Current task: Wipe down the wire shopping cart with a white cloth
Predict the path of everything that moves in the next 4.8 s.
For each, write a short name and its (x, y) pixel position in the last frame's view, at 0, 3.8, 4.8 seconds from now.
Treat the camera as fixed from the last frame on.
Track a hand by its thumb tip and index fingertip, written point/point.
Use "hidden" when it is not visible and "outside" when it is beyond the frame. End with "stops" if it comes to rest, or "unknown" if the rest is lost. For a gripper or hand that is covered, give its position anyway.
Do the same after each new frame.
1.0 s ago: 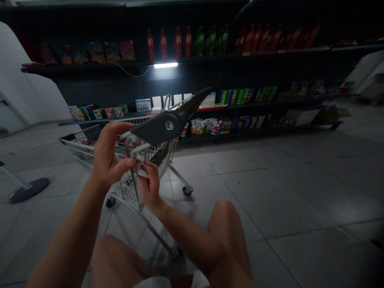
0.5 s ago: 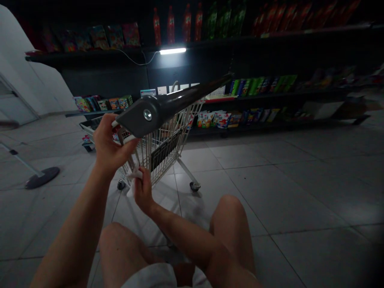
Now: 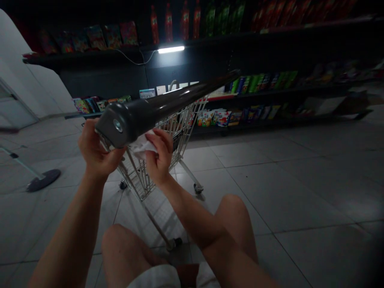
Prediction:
wire shopping cart: (147, 156) (149, 144) (137, 146)
white cloth: (144, 146) (184, 108) (135, 95)
left hand: (126, 144)/(111, 132) (148, 124)/(142, 112) (118, 123)/(109, 109)
right hand: (145, 150)/(140, 139) (183, 102)/(178, 98) (141, 79)/(148, 100)

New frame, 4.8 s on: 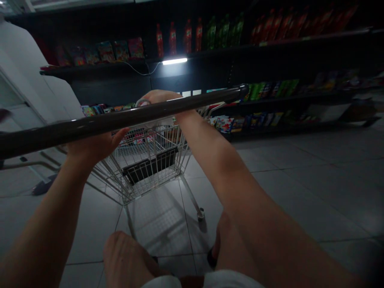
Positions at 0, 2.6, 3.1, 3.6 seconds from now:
wire shopping cart: (144, 152) (152, 146) (143, 154) (139, 157)
white cloth: (142, 104) hidden (175, 121) (157, 128)
left hand: (128, 130)/(119, 117) (148, 124)/(130, 125) (135, 129)/(127, 118) (124, 132)/(118, 109)

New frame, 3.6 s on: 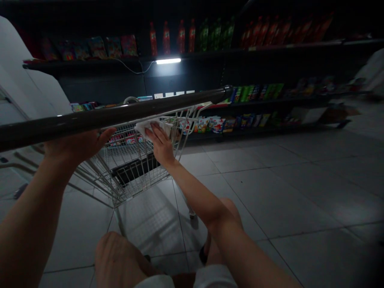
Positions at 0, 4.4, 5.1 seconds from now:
wire shopping cart: (131, 156) hidden (141, 149)
white cloth: (150, 128) (143, 176) (148, 141)
right hand: (159, 137)/(147, 130) (149, 180)/(143, 177) (156, 150)/(146, 141)

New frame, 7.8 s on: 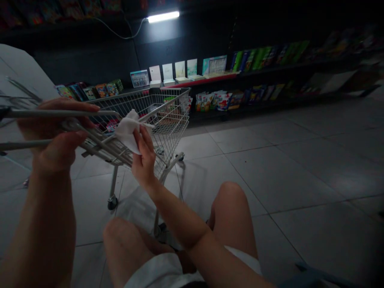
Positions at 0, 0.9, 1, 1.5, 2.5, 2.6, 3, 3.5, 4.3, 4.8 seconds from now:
wire shopping cart: (129, 136) (138, 136) (140, 137) (140, 135) (142, 139) (143, 138) (143, 139) (140, 141) (136, 144) (132, 148)
white cloth: (129, 131) (150, 143) (108, 127) (136, 115) (136, 170) (129, 158) (162, 180) (159, 157) (133, 139) (136, 137)
right hand: (138, 150)/(135, 134) (156, 154)/(151, 138) (130, 139)/(114, 124) (147, 121)/(137, 111) (144, 168)/(136, 167) (140, 162)/(131, 162) (168, 180)/(163, 177) (154, 156)/(159, 150) (134, 152)/(128, 148) (142, 153)/(132, 148)

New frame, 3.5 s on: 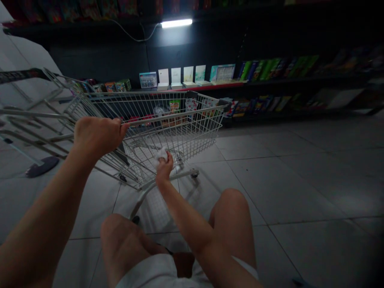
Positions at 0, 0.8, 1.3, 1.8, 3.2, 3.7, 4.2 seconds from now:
wire shopping cart: (147, 136) (143, 138) (139, 142) (136, 143) (140, 138) (143, 137) (140, 140)
white cloth: (163, 154) (141, 133) (144, 131) (207, 118) (159, 180) hidden hidden
left hand: (130, 123)/(115, 126) (125, 127)/(110, 130) (114, 134)/(99, 138) (99, 132)/(89, 134) (158, 123)/(147, 127) (161, 122)/(149, 129) (162, 125)/(149, 130)
right hand: (158, 152)/(163, 147) (140, 146)/(134, 142) (148, 148)/(139, 141) (209, 122)/(204, 112) (161, 181)/(159, 182) unknown

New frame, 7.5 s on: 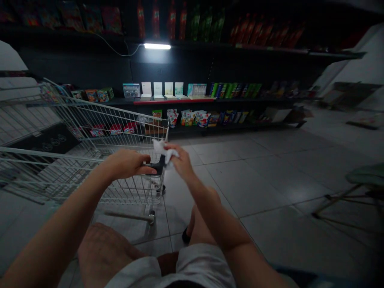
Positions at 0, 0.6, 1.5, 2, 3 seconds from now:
wire shopping cart: (90, 156) (94, 155) (95, 150) (95, 148) (96, 151)
white cloth: (164, 151) (157, 180) (159, 178) (168, 153) (159, 141)
left hand: (155, 171)/(145, 167) (157, 161)/(146, 164) (159, 149)/(147, 154) (151, 144)/(144, 153) (160, 164)/(150, 158)
right hand: (172, 153)/(169, 147) (160, 187)/(155, 183) (161, 185)/(156, 179) (170, 163)/(165, 156) (165, 140)/(160, 139)

